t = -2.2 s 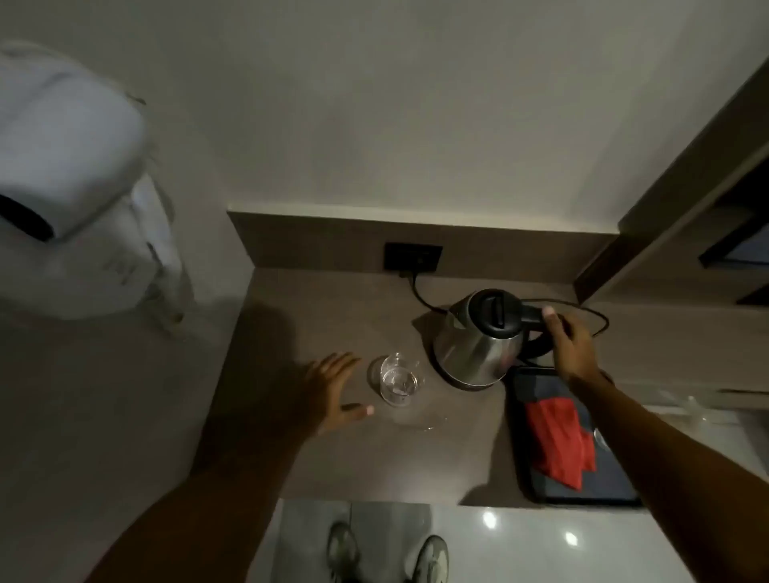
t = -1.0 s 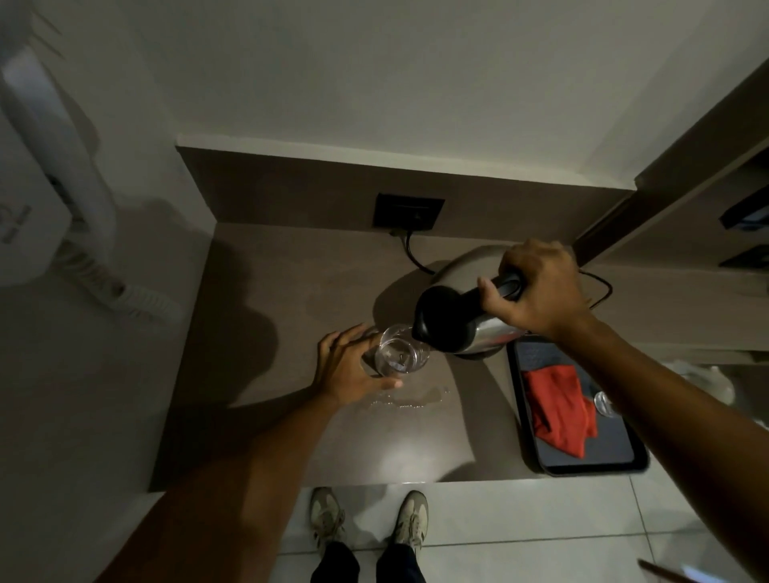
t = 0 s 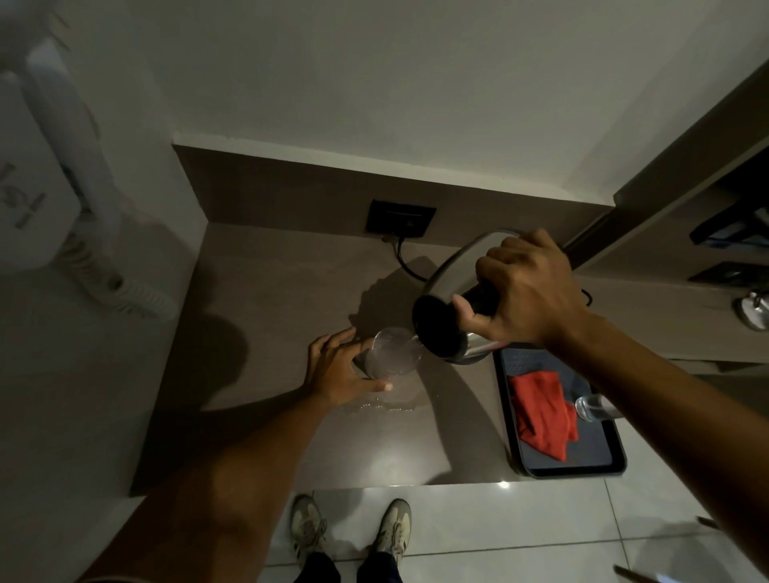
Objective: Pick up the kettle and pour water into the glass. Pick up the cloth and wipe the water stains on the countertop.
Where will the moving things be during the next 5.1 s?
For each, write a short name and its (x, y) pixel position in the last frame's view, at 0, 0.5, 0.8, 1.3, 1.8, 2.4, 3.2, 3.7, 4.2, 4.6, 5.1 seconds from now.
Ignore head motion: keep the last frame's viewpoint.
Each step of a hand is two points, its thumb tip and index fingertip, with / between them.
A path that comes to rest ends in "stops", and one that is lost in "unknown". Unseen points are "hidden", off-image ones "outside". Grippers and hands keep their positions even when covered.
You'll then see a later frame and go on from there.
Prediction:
stainless steel electric kettle: (475, 298) (484, 299) (492, 299) (502, 297) (506, 293) (495, 295) (471, 300) (483, 306) (488, 309) stops
red cloth: (543, 412) (543, 412) (543, 412) (543, 412) (543, 412) (543, 412) (543, 412) (543, 412) (543, 412) (535, 390) (538, 387)
right hand: (453, 287)/(497, 290) (446, 273)/(497, 280) (447, 263)/(502, 269) (440, 259)/(500, 267) (435, 250)/(497, 260) (417, 253)/(479, 264) (542, 253)/(526, 276) (566, 270)/(541, 288) (575, 281)/(546, 302) (519, 394)/(530, 372) (524, 410)/(528, 378)

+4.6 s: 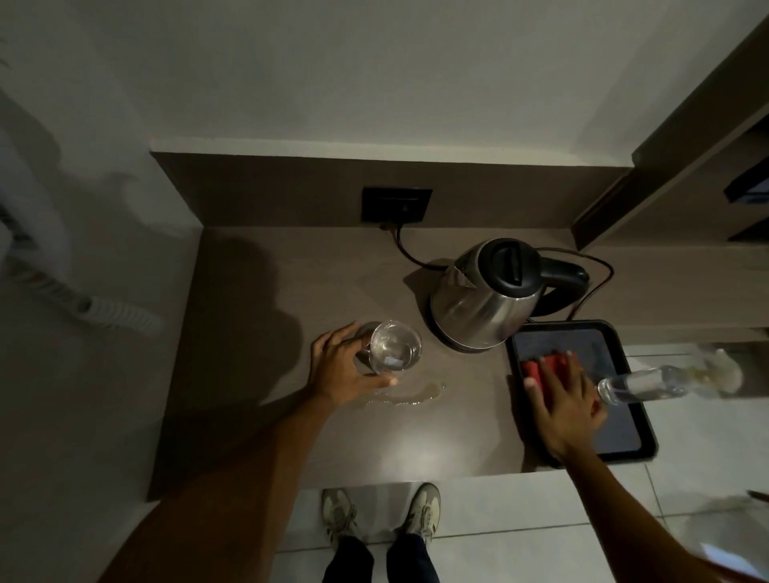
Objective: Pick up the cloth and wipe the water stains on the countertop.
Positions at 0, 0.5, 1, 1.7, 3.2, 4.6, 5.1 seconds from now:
red cloth: (552, 375) (557, 372) (440, 373) (348, 398) (411, 404) (444, 372) (318, 381)
left hand: (396, 380)/(375, 332) (388, 386)/(369, 326) (314, 393)/(303, 354) (306, 394)/(307, 356) (294, 392)/(293, 355) stops
right hand: (531, 381)/(544, 356) (541, 396)/(544, 363) (430, 385)/(450, 362) (331, 411)/(356, 391) (408, 422)/(419, 397) (439, 382)/(454, 366) (304, 393)/(325, 371)

